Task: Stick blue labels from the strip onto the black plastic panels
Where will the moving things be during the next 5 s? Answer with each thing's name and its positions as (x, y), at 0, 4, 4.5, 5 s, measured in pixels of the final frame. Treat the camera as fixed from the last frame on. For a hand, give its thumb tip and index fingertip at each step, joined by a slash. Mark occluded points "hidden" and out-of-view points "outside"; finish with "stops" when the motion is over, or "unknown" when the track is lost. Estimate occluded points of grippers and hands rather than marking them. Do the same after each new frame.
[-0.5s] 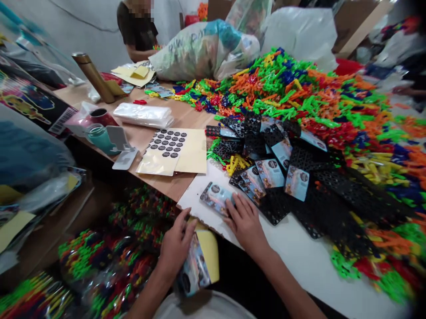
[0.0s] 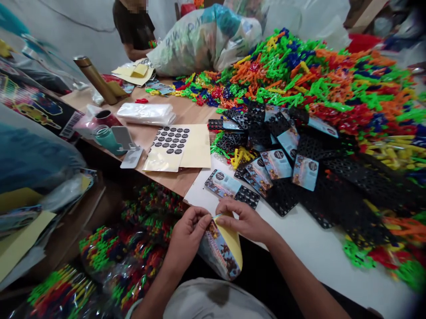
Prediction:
yellow backing strip of blue labels: (222, 248) hidden hidden (277, 166)
black perforated plastic panel: hidden (351, 181) (351, 181) (423, 161)
blue printed label: hidden (375, 157) (379, 162) outside
right hand: (216, 219)/(218, 220) (373, 152)/(376, 150) (382, 154)/(390, 155) outside

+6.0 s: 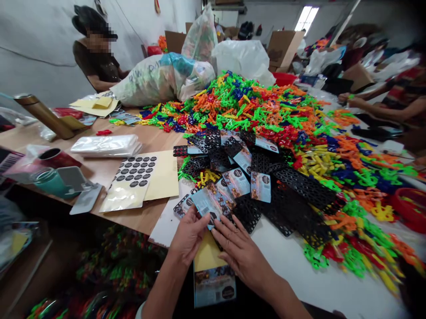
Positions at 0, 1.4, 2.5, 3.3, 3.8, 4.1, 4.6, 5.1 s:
yellow backing strip of blue labels: (213, 269) (233, 291) (249, 244) (257, 238) (251, 254) (246, 251) (244, 247) (242, 246)
black perforated plastic panel: (217, 204) (209, 162) stops
blue printed label: (209, 205) (211, 163) stops
blue printed label: hidden hidden hidden hidden (329, 221) (321, 186) (315, 184) (306, 183)
left hand: (212, 212)/(208, 199) (215, 251)/(207, 277) (235, 233)/(231, 250) (238, 230)/(233, 248) (228, 227)/(224, 237) (229, 227)/(223, 238) (230, 229)/(225, 238) (230, 229)/(225, 242)
right hand: (221, 253)/(211, 232) (253, 246)/(246, 242) (251, 246)/(247, 237) (246, 255)/(239, 258) (367, 216)/(368, 219) (348, 189)/(348, 188) (316, 173)/(316, 171) (303, 173)/(306, 172)

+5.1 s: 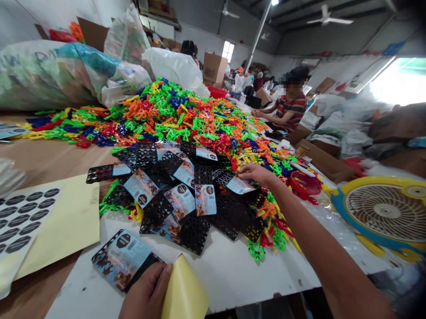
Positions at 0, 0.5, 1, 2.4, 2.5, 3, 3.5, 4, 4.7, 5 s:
yellow backing strip of blue labels: (184, 291) (185, 291) (184, 294) (192, 308) (191, 309) (186, 314) (185, 310) outside stops
black perforated plastic panel: (233, 183) (233, 183) (233, 183) (229, 186) (230, 187) (246, 191) (246, 187) (194, 231) (170, 251) (171, 247)
blue printed label: (240, 185) (240, 187) (238, 187) (233, 190) (233, 190) (252, 188) (259, 187) (207, 249) (185, 265) (182, 275)
left hand: (173, 267)/(171, 284) (173, 266)/(170, 283) (173, 269)/(174, 277) (190, 257)/(193, 248) (191, 254)/(193, 246) (194, 243)/(196, 233) (195, 238)/(196, 226) (186, 237)/(189, 227) (164, 246)/(163, 253) (166, 252)/(165, 259)
right hand: (237, 177)/(239, 176) (240, 184)/(240, 176) (238, 188)/(239, 177) (230, 202)/(233, 175) (233, 204)/(232, 176) (252, 197)/(243, 174) (261, 199)/(260, 175) (206, 258)/(214, 214) (202, 264)/(195, 231) (185, 285)/(184, 243)

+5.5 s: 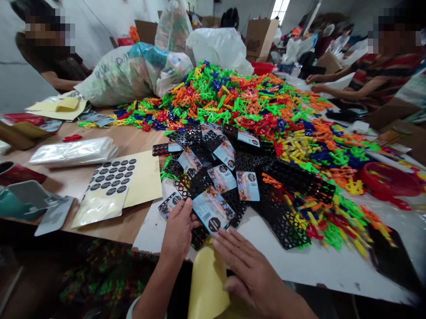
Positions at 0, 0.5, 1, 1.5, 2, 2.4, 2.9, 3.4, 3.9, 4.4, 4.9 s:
yellow backing strip of blue labels: (208, 284) (208, 284) (208, 284) (205, 298) (212, 258) (249, 255) (230, 258) (229, 245) (229, 243) (226, 252) (210, 241)
black perforated plastic panel: (212, 200) (207, 203) (159, 146) (150, 156) stops
blue printed label: (213, 210) (212, 219) (172, 149) (150, 159) stops
left hand: (198, 197)/(195, 204) (201, 208)/(200, 214) (151, 161)/(163, 158) (205, 256)/(206, 237) (197, 226)/(196, 225) (204, 287)/(200, 287) (205, 280)/(208, 300) (211, 227)/(216, 222) (219, 234)/(221, 239) (216, 246)/(223, 253) (199, 227)/(200, 226)
right hand: (219, 287)/(211, 241) (213, 237)/(211, 204) (234, 232)/(231, 209) (219, 279)/(220, 268) (246, 232)/(245, 228) (303, 190)/(301, 189) (252, 306)/(232, 242) (236, 225)/(232, 217) (241, 214)/(250, 199) (228, 249)/(215, 239) (273, 197)/(270, 198)

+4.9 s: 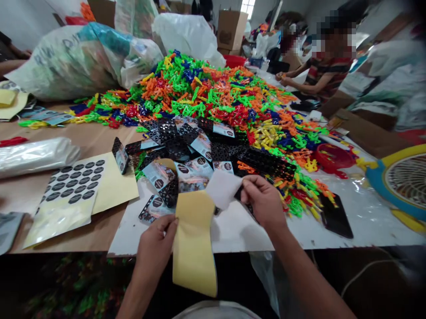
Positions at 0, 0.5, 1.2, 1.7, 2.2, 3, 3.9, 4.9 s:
yellow backing strip of blue labels: (194, 232) (182, 215) (171, 230) stops
black perforated plastic panel: (252, 193) (252, 193) (263, 207) (260, 220) (259, 226) (260, 226) (257, 231) (248, 223)
blue printed label: (223, 189) (257, 184) (258, 196) (257, 207) (254, 207) (253, 208) (248, 208) (240, 203)
left hand: (178, 220)/(181, 219) (211, 223)/(216, 209) (247, 199)/(245, 198) (253, 211)/(253, 204) (252, 212)/(254, 205) (255, 212)/(256, 206) (251, 213)/(255, 202) (236, 198)/(241, 204)
right hand: (244, 181)/(243, 182) (287, 195)/(279, 190) (281, 207)/(275, 199) (276, 218)/(271, 207) (272, 216)/(266, 207) (263, 214)/(259, 202) (257, 214)/(248, 200) (255, 224)/(257, 203)

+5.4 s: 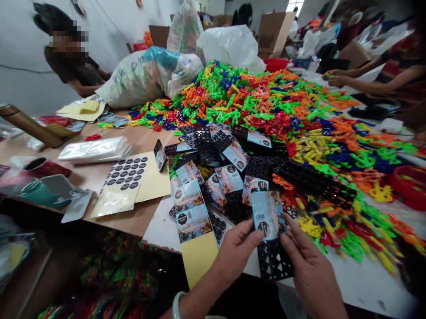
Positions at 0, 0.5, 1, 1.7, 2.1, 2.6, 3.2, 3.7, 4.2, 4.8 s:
yellow backing strip of blue labels: (196, 232) (196, 232) (205, 223) (225, 219) (224, 224) (233, 227) (230, 235) (203, 217) (205, 222) (205, 222)
black perforated plastic panel: (272, 237) (257, 164) stops
blue printed label: (268, 214) (266, 158) stops
black perforated plastic panel: (318, 184) (318, 184) (318, 184) (318, 178) (294, 258) (294, 256) (294, 256) (294, 256) (294, 256) (303, 262)
blue printed label: hidden hidden hidden hidden hidden hidden (252, 208) (295, 242) (285, 242) (286, 245)
left hand: (262, 231)/(269, 221) (177, 218)/(171, 213) (197, 230)/(187, 218) (217, 221)/(215, 219) (216, 224)/(218, 220) (229, 241)/(236, 239) (218, 233)/(223, 230) (199, 219)/(185, 201) (256, 247)/(267, 230) (280, 258)/(290, 241)
right hand: (283, 236)/(284, 220) (240, 204)/(240, 197) (221, 221)/(227, 225) (347, 196)/(341, 182) (319, 270)/(311, 253) (235, 241)/(226, 233) (271, 206)/(269, 207) (336, 248)/(320, 247) (308, 248)/(301, 251) (303, 243)/(298, 246)

